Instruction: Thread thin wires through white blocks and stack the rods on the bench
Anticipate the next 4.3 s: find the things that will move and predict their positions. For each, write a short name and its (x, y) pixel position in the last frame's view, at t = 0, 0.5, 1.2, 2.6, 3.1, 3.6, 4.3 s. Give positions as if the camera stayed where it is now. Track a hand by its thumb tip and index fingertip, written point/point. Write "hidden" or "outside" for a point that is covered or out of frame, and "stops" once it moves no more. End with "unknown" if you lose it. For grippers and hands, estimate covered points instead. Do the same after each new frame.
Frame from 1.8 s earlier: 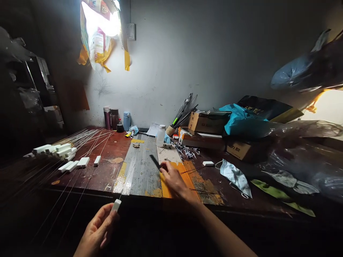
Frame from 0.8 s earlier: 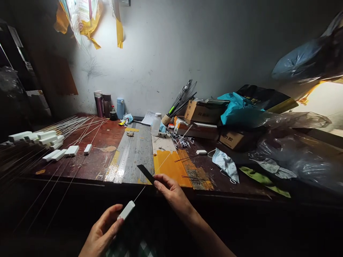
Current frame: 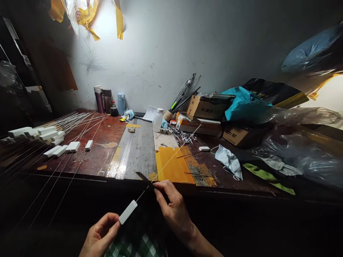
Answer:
white block on thin wire: (128, 212) (131, 211) (132, 211) hidden hidden (102, 210) (118, 187)
flat metal blade: (145, 179) (141, 189) (134, 197) (153, 158) stops
left hand: (122, 219)/(122, 223) (125, 218)/(126, 221) (127, 217)/(128, 219) unknown
right hand: (156, 191)/(152, 189) (154, 198)/(148, 196) (149, 207)/(143, 207) outside (148, 206)/(141, 216) (124, 166)/(120, 162) (124, 160)/(124, 158)

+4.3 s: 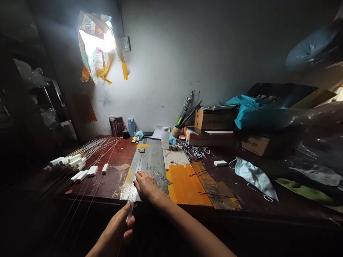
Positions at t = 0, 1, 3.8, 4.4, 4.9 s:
white block on thin wire: (130, 211) (120, 210) hidden hidden hidden
white block on thin wire: (105, 168) (105, 168) (196, 251) outside (221, 252)
left hand: (130, 198)/(136, 206) (124, 201)/(125, 213) outside (227, 238)/(230, 243) (224, 231)/(223, 237)
right hand: (135, 182)/(135, 180) (142, 177)/(139, 168) outside outside outside

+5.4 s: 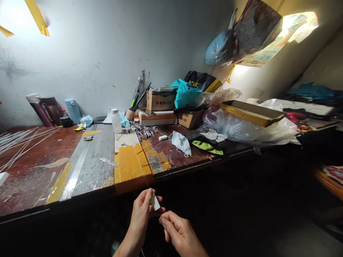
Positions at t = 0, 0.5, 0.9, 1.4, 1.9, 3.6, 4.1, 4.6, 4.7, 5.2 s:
white block on thin wire: (155, 201) (151, 196) (152, 199) (146, 193) (155, 200) (149, 196) (149, 189) (147, 192) (147, 192) (147, 195)
left hand: (153, 188)/(155, 192) (153, 186)/(154, 191) (154, 189)/(154, 196) (145, 184)/(149, 186) (155, 190)/(158, 193) (149, 186)/(152, 188) (150, 182)/(152, 182) (148, 185)/(151, 188) (149, 186)/(151, 190) (149, 186)/(150, 192)
right hand: (161, 217)/(162, 233) (158, 212)/(159, 224) (158, 214)/(160, 230) unknown

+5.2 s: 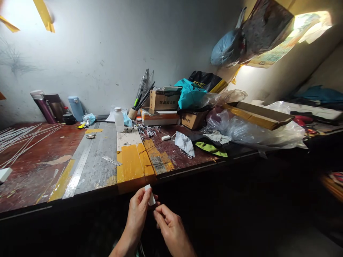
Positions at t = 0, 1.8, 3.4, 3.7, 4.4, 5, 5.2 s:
white block on thin wire: (150, 196) (143, 194) (191, 191) (187, 243) (160, 206) (145, 190) (148, 189)
left hand: (152, 187)/(153, 193) (144, 187)/(147, 191) (193, 203)/(196, 190) outside/(202, 254) (164, 209)/(166, 211) (149, 191)/(149, 196) (152, 189)/(152, 195)
right hand: (154, 210)/(153, 220) (155, 224)/(152, 233) unknown

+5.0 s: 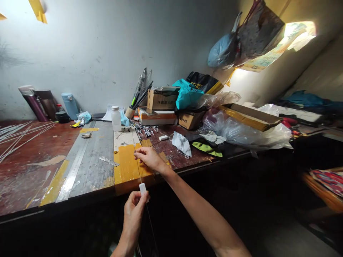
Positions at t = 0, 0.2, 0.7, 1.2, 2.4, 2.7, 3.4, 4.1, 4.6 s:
white block on thin wire: (143, 191) (146, 190) (152, 190) (150, 189) (147, 192) (147, 193) (148, 188) (145, 187) (145, 187)
left hand: (148, 192)/(147, 197) (150, 190)/(150, 196) (157, 189)/(155, 195) (154, 187)/(153, 194) (151, 190)/(150, 197) (152, 192)/(151, 199) (153, 188)/(152, 194) (150, 187)/(149, 194) (150, 187)/(149, 193)
right hand: (136, 153)/(135, 154) (148, 152)/(147, 147) (161, 216)/(162, 217) (159, 222)/(160, 228) (157, 224)/(156, 233) (158, 232)/(161, 244) unknown

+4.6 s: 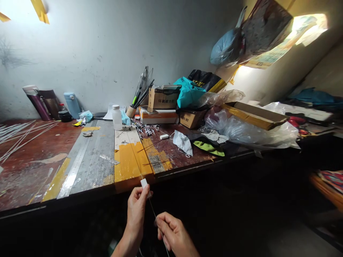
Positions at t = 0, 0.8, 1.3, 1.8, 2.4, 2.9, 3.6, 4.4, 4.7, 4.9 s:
white block on thin wire: (145, 186) (161, 165) (150, 218) (139, 213) (74, 216) (54, 214) (58, 196) (144, 214) (143, 218) (144, 207)
left hand: (149, 185)/(149, 191) (163, 172)/(166, 172) (150, 221)/(149, 215) (137, 220)/(138, 211) (76, 223)/(80, 223) (54, 209)/(61, 224) (56, 204)/(61, 212) (83, 200)/(89, 190) (95, 165)/(97, 163) (103, 156)/(103, 155)
right hand: (157, 216)/(156, 228) (197, 191)/(184, 182) (178, 188)/(170, 186) (162, 190)/(157, 188) (126, 194)/(124, 194) (75, 190)/(69, 188) (71, 184)/(65, 184) (165, 229)/(160, 229) (160, 236)/(156, 238) (159, 229)/(158, 229)

